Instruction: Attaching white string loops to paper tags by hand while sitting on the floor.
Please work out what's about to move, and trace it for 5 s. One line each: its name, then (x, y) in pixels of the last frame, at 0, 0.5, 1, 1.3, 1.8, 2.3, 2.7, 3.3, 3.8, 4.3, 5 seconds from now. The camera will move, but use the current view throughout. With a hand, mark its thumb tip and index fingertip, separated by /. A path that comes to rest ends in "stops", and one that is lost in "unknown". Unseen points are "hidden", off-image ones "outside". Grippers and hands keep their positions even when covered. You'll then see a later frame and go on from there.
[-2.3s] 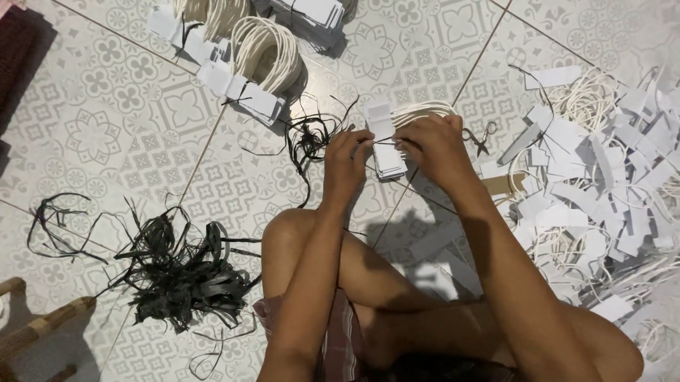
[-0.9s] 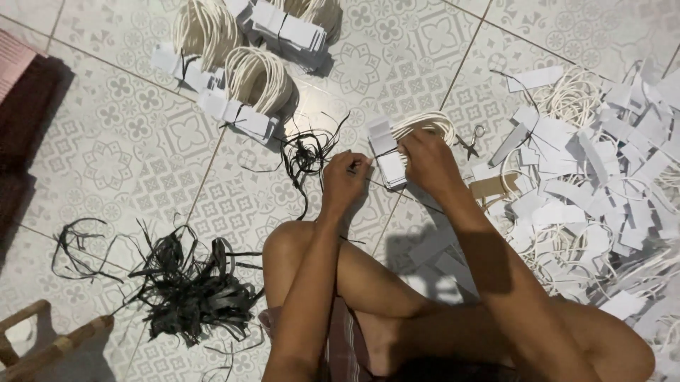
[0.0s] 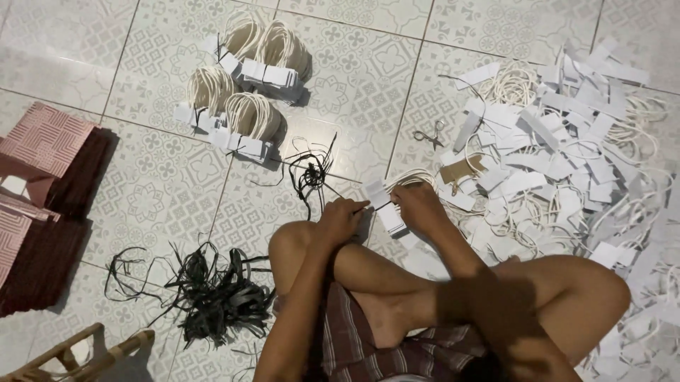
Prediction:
tied bundle of white string handles with paper tags: (397, 197) (404, 208) (401, 210) (404, 207) (408, 202) (407, 202) (405, 206) (401, 210) (410, 221) (413, 222) (416, 210)
small metal scissors: (431, 137) (431, 137) (431, 137) (431, 137) (428, 149) (422, 156) (425, 158) (455, 193) (448, 239) (442, 276) (396, 261)
left hand: (362, 211)/(368, 203) (361, 222)/(363, 218) (368, 223)/(372, 221) (366, 211)/(369, 222) (379, 217)/(377, 210) (381, 223)/(373, 215) (376, 214)/(373, 213) (369, 215)/(368, 214) (371, 239)/(377, 224) (376, 233)/(374, 233) (367, 231)/(365, 231)
right hand: (396, 197)/(398, 203) (374, 225)/(374, 223) (364, 246)/(357, 241) (438, 151)/(436, 147) (437, 150)/(436, 151) (439, 150)/(422, 147) (437, 161)/(436, 156) (453, 204)/(458, 199) (448, 241)/(448, 226) (441, 269)/(440, 259) (389, 272)/(386, 256)

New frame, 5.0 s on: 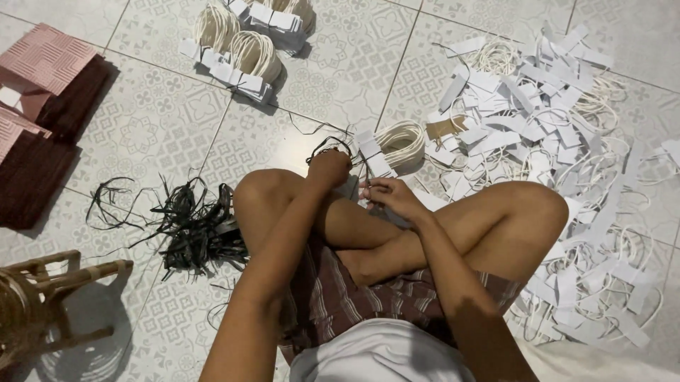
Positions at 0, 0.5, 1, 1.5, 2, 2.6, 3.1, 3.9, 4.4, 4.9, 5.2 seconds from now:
tied bundle of white string handles with paper tags: (390, 147) (382, 145) (387, 136) (383, 132) (379, 130) (379, 133) (379, 133) (382, 126) (378, 103) (381, 138) (380, 137)
small metal scissors: (368, 183) (357, 182) (371, 177) (364, 167) (364, 169) (367, 189) (374, 181) (369, 188) stops
small tangle of black raffia string: (327, 151) (327, 151) (327, 151) (327, 151) (323, 159) (307, 157) (198, 249) hidden hidden hidden hidden
left hand: (345, 169)/(343, 171) (359, 164)/(359, 165) (359, 160)/(360, 165) (359, 162)/(362, 166) (355, 170)/(355, 176) (271, 144)/(272, 148) (202, 250)/(194, 250) (350, 107)/(349, 119) (361, 132)/(355, 107) (370, 165)/(362, 121) (371, 164)/(364, 130)
right hand: (360, 193)/(360, 185) (351, 190)/(351, 189) (368, 179)/(370, 179) (362, 170)/(363, 170) (365, 172)/(367, 170) (373, 193)/(370, 187) (381, 161)/(395, 172) (391, 130)/(399, 137) (388, 135)/(402, 100) (387, 166)/(394, 131) (382, 156)/(390, 130)

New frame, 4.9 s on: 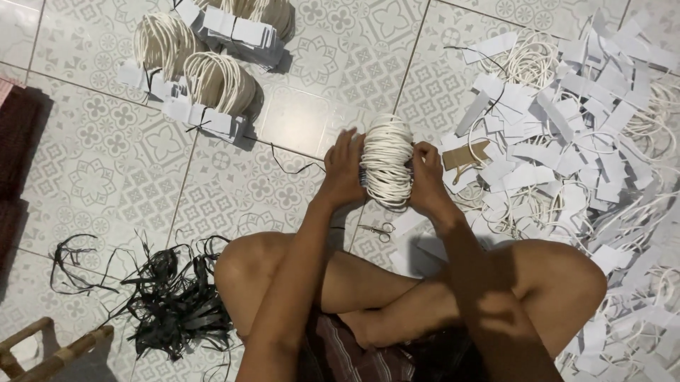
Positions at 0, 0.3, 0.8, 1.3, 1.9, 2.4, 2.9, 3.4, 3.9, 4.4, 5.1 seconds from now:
tied bundle of white string handles with paper tags: (388, 162) (386, 165) (377, 121) (321, 29) (320, 45) stops
left hand: (373, 190)/(362, 131) (374, 187)/(365, 139) (360, 130)/(343, 114) (337, 122)/(337, 115) (365, 146)/(368, 142) (403, 228)/(409, 219) (466, 257)/(472, 241) (429, 277)/(431, 265) (420, 258)/(429, 238) (443, 294)/(472, 293) (460, 294)/(470, 296)
right hand: (394, 190)/(405, 143) (389, 186)/(400, 147) (382, 154)/(401, 135) (328, 64)/(357, 56) (383, 89)/(391, 78) (455, 212)/(461, 193) (506, 250)/(509, 225) (533, 225)/(598, 223) (492, 212)/(535, 202) (484, 212)/(521, 195) (486, 211)/(522, 192)

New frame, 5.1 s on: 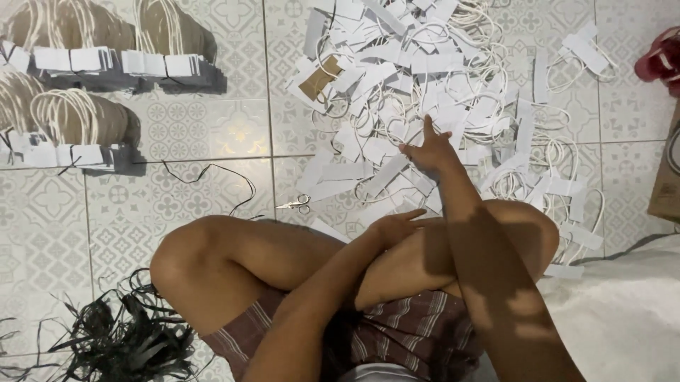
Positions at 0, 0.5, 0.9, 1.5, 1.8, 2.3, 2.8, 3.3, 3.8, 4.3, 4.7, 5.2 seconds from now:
white string loop with paper tag: (387, 180) (394, 158) (372, 161) (343, 166) (343, 141) (341, 154) (335, 160) (341, 158) (329, 147) (315, 148) (310, 160) (316, 166)
left hand: (411, 236)/(423, 235) (386, 200)/(386, 196) (376, 206)/(377, 196) (322, 146)/(320, 148) (290, 127)/(296, 129) (285, 125)/(296, 131) (290, 123)/(298, 123) (295, 146)/(306, 133) (281, 131)/(293, 122) (248, 122)/(279, 128) (249, 129)/(267, 153) (263, 125)/(279, 147)
right hand: (401, 147)/(429, 120) (399, 142)/(427, 118) (401, 141)/(427, 118) (411, 129)/(434, 107) (386, 133)/(395, 114) (371, 139)/(345, 113) (341, 158)/(337, 149) (344, 131)/(337, 125) (352, 124)/(357, 121) (336, 135)/(344, 126) (326, 154)/(324, 127) (329, 149)/(331, 124)

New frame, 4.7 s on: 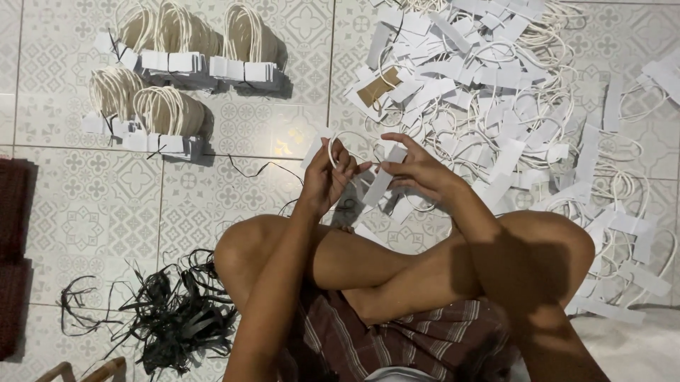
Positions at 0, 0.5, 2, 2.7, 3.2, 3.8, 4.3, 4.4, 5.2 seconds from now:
white string loop with paper tag: (368, 168) (372, 173) (397, 164) (398, 164) (394, 164) (394, 164) (399, 176) (398, 177) (400, 167)
left hand: (319, 135)/(332, 158) (331, 133)/(342, 153) (366, 155)/(379, 163) (358, 159)/(382, 153) (365, 156)/(377, 141) (357, 153)/(378, 142) (368, 156)/(393, 158) (370, 157)/(395, 160) (371, 169)/(386, 150)
right hand: (383, 164)/(384, 138) (387, 159)/(391, 135) (405, 129)/(396, 141) (407, 127)/(400, 138) (402, 130)/(395, 141) (401, 130)/(398, 140) (400, 134)/(394, 143) (396, 137)/(390, 147) (403, 129)/(397, 135)

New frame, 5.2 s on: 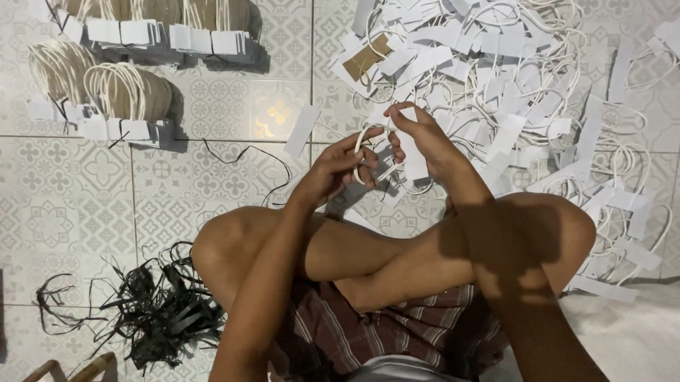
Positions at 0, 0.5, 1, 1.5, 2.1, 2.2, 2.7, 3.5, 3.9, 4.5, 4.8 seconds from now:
white string loop with paper tag: (392, 150) (388, 151) (330, 115) (325, 111) (305, 101) (324, 103) (339, 114) (337, 117) (332, 121) (337, 127) (336, 128)
white string loop with paper tag: hidden hidden (403, 148) (367, 152) (407, 111) (398, 118) (364, 125) (336, 128) (334, 128) (341, 131) (341, 132)
white string loop with paper tag: hidden hidden hidden hidden hidden hidden (382, 174) (369, 156) (381, 154) (369, 150) (363, 150)
left hand: (360, 153)/(376, 130) (365, 152)/(373, 129) (312, 113)/(323, 104) (315, 114)/(325, 105) (291, 115)/(302, 105) (308, 113)/(322, 109) (371, 141)/(351, 122) (351, 129)/(344, 124) (335, 123)/(338, 119) (344, 129)/(346, 114) (341, 126)/(345, 114)
right hand: (394, 107)/(388, 113) (388, 110)/(381, 118) (402, 184)/(419, 178) (386, 176)/(389, 177) (424, 106)/(410, 118) (420, 107)/(403, 120) (394, 126)/(383, 142) (380, 145)/(373, 160) (398, 117)/(388, 118) (360, 168)/(348, 158) (364, 166)/(362, 156)

